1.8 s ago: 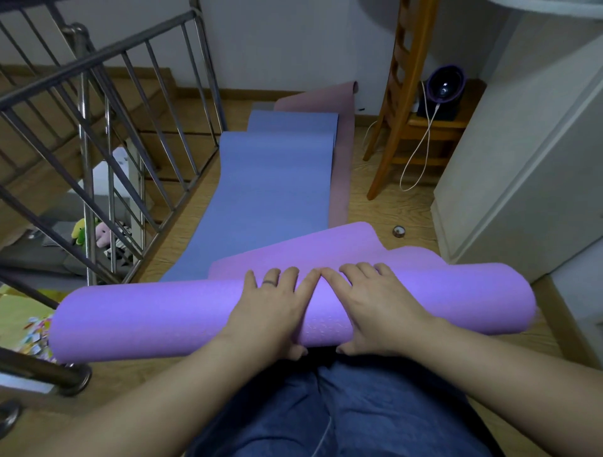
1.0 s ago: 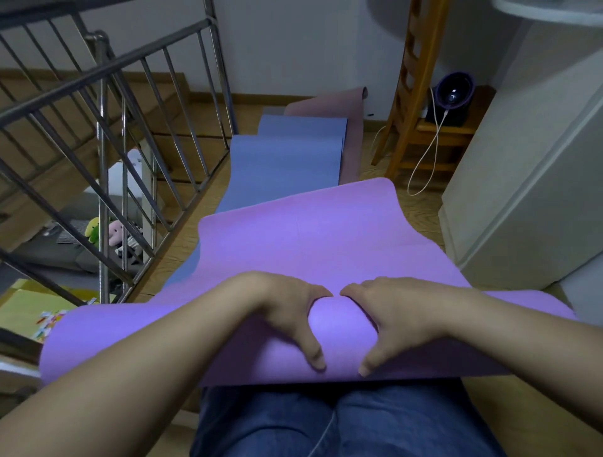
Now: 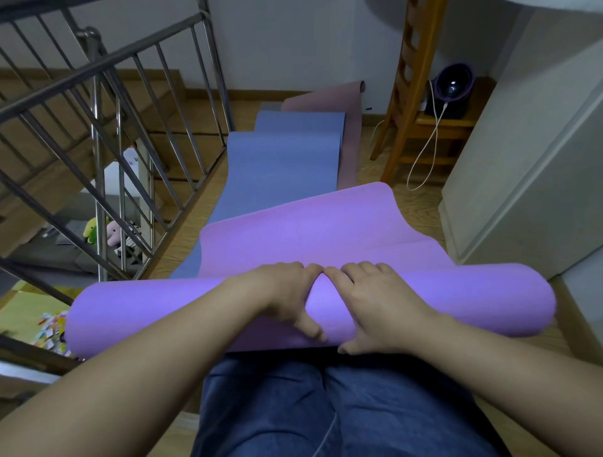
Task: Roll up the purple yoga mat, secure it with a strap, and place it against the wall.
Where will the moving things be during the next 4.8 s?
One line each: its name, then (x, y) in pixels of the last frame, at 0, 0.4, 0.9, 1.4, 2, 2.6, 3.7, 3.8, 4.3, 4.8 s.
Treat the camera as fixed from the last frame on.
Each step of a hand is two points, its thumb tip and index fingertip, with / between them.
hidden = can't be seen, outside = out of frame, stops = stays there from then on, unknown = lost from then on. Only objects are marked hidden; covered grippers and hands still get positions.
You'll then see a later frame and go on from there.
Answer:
purple yoga mat: (320, 297) (323, 301) (320, 300) (320, 299) (320, 310) (320, 307) (323, 317) (320, 311) (322, 297) (324, 316)
left hand: (322, 334)/(323, 265) (317, 343)/(326, 264) (327, 353)/(329, 297) (317, 357)/(315, 269) (327, 368)/(327, 305) (320, 372)/(323, 287) (322, 364)/(328, 298) (319, 349)/(326, 296) (313, 351)/(314, 267) (321, 358)/(319, 288)
right hand: (340, 347)/(329, 266) (344, 353)/(328, 275) (346, 380)/(330, 282) (342, 358)/(327, 274) (353, 384)/(322, 297) (352, 376)/(323, 292) (345, 376)/(323, 308) (339, 362)/(325, 296) (339, 354)/(319, 277) (351, 364)/(316, 301)

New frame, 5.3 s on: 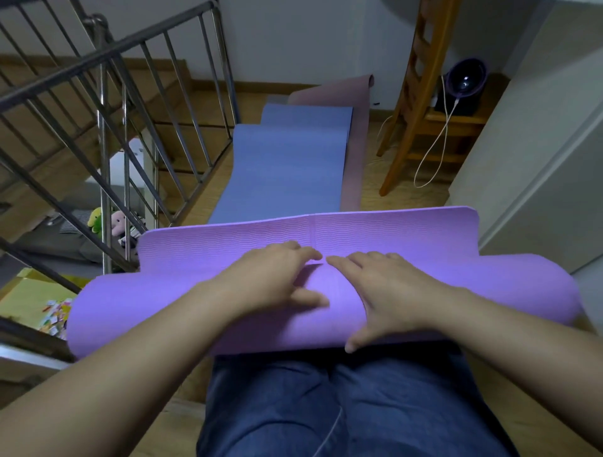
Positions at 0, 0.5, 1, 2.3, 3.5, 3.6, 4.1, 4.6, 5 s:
purple yoga mat: (328, 294) (329, 322) (330, 298) (374, 120) (430, 206) (430, 196) (442, 203) (436, 212) (433, 202)
left hand: (323, 320)/(320, 252) (310, 373)/(327, 285) (311, 286)/(307, 245) (349, 161)/(365, 148) (408, 182)/(417, 188) (407, 166)/(420, 182) (448, 134)/(441, 168) (464, 170)/(434, 182) (449, 173)/(441, 179)
right hand: (344, 348)/(324, 255) (346, 359)/(324, 298) (326, 326)/(327, 265) (415, 114)/(393, 142) (489, 170)/(455, 198) (506, 158)/(459, 187) (467, 172)/(459, 178) (447, 189)/(446, 184) (442, 179)/(438, 184)

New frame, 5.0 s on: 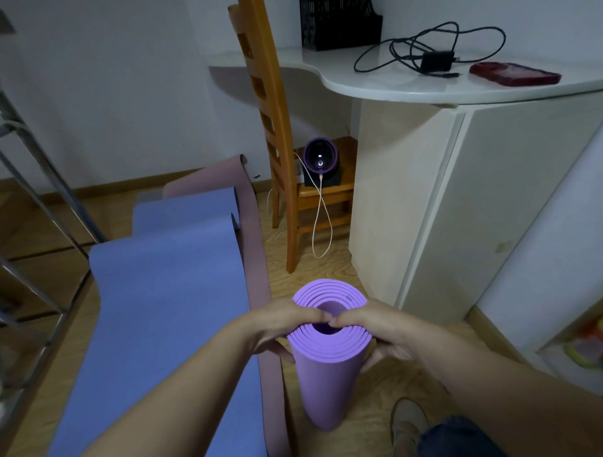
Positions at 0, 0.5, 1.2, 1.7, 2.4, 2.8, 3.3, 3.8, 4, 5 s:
purple yoga mat: (328, 358) (371, 395) outside outside outside outside (398, 443) outside outside (353, 449)
black elastic strap: hidden hidden hidden hidden hidden hidden outside outside (428, 451) (410, 411)
left hand: (331, 315)/(326, 318) (368, 346)/(378, 333) outside outside outside outside (417, 359)/(418, 320) (340, 395)/(379, 387) (358, 388)/(388, 396) (389, 403)/(400, 416)
right hand: (326, 328)/(326, 316) (384, 347)/(375, 328) outside unknown

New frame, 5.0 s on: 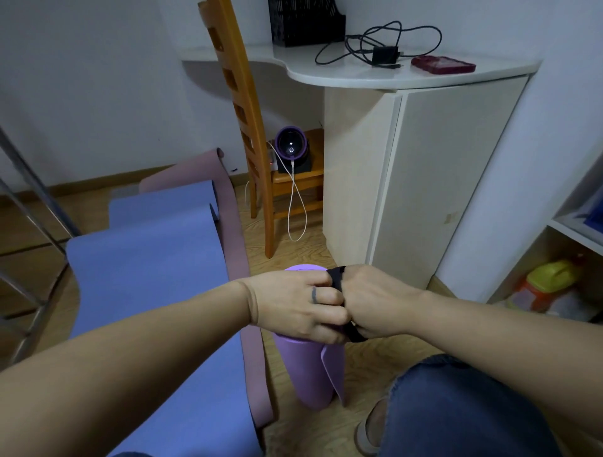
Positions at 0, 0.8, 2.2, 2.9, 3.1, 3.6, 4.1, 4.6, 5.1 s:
purple yoga mat: (309, 349) (322, 330) (320, 343) (329, 339) (324, 340) (324, 340) (324, 340) (324, 340) (310, 292)
black elastic strap: (344, 302) (335, 292) (318, 276) (329, 274) (325, 368) (315, 365) (309, 342) (302, 327) (310, 319)
left hand: (334, 307)/(345, 322) (341, 296)/(332, 298) (296, 291)/(316, 284) (314, 299)/(327, 267) (309, 310)/(318, 303) (285, 351)/(290, 346) (285, 333)/(295, 319) (265, 273)/(263, 256) (320, 269)/(310, 244)
right hand: (348, 320)/(351, 310) (337, 311)/(342, 312) (335, 345)/(335, 279) (360, 280)/(359, 290) (352, 283)/(359, 295) (362, 317)/(359, 318) (343, 309)/(336, 309) (335, 296)/(327, 297) (318, 320)/(327, 305)

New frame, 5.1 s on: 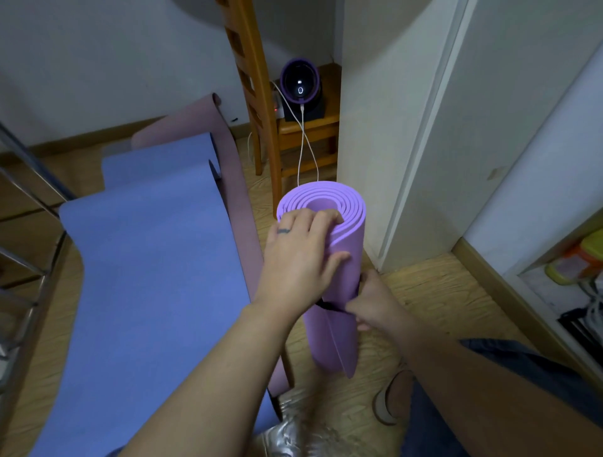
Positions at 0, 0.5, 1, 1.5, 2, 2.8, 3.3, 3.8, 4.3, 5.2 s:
purple yoga mat: (332, 278) (317, 269) (317, 277) (323, 268) (336, 268) (335, 287) (343, 295) (347, 300) (353, 299) (484, 230)
black elastic strap: (332, 307) (323, 317) (326, 321) (324, 325) (336, 339) (350, 342) (350, 342) (350, 342) (350, 342) (503, 241)
left hand: (346, 252)/(333, 219) (325, 235)/(311, 207) (319, 258)/(310, 232) (328, 238)/(317, 214) (351, 238)/(340, 213) (345, 283)/(336, 256) (360, 293)/(348, 249) (364, 301)/(358, 281) (376, 300)/(347, 297) (522, 155)/(546, 124)
right hand: (339, 304)/(349, 286) (333, 325)/(339, 308) (354, 266)/(353, 257) (325, 333)/(331, 335) (334, 347)/(333, 349) (370, 278)/(364, 270) (380, 279)/(355, 227) (368, 279)/(362, 252) (402, 310)/(374, 258) (529, 167)/(547, 132)

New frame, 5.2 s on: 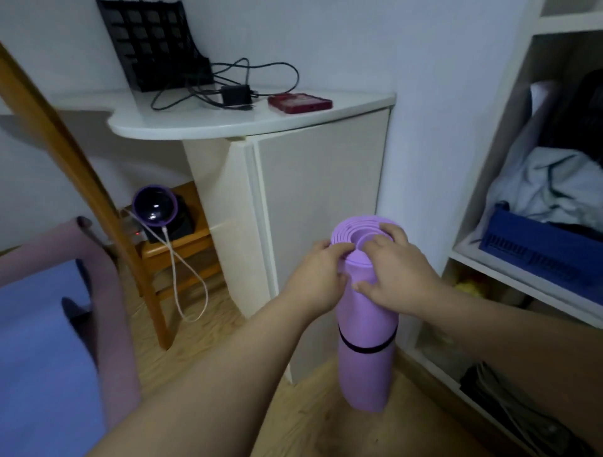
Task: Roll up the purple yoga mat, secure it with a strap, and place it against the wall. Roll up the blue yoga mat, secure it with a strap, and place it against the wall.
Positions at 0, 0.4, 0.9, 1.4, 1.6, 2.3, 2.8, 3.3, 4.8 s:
purple yoga mat: (367, 316) (370, 292) (365, 289) (371, 286) (370, 285) (353, 337) stops
black elastic strap: (367, 349) (370, 306) (366, 299) (371, 293) (376, 295) (376, 295) hidden hidden hidden
blue yoga mat: (42, 372) (42, 372) (42, 372) (42, 372) (42, 372) (42, 372) (42, 372) (42, 372) outside
left hand: (342, 271)/(353, 239) (367, 252)/(373, 219) (363, 249)/(359, 211) (379, 253)/(369, 210) (379, 254)/(368, 214) (217, 440)/(231, 438) outside outside unknown
right hand: (353, 280)/(359, 243) (369, 242)/(386, 221) (381, 238)/(370, 208) (385, 222)/(375, 200) (384, 224)/(373, 199) (248, 384)/(236, 373) outside outside unknown

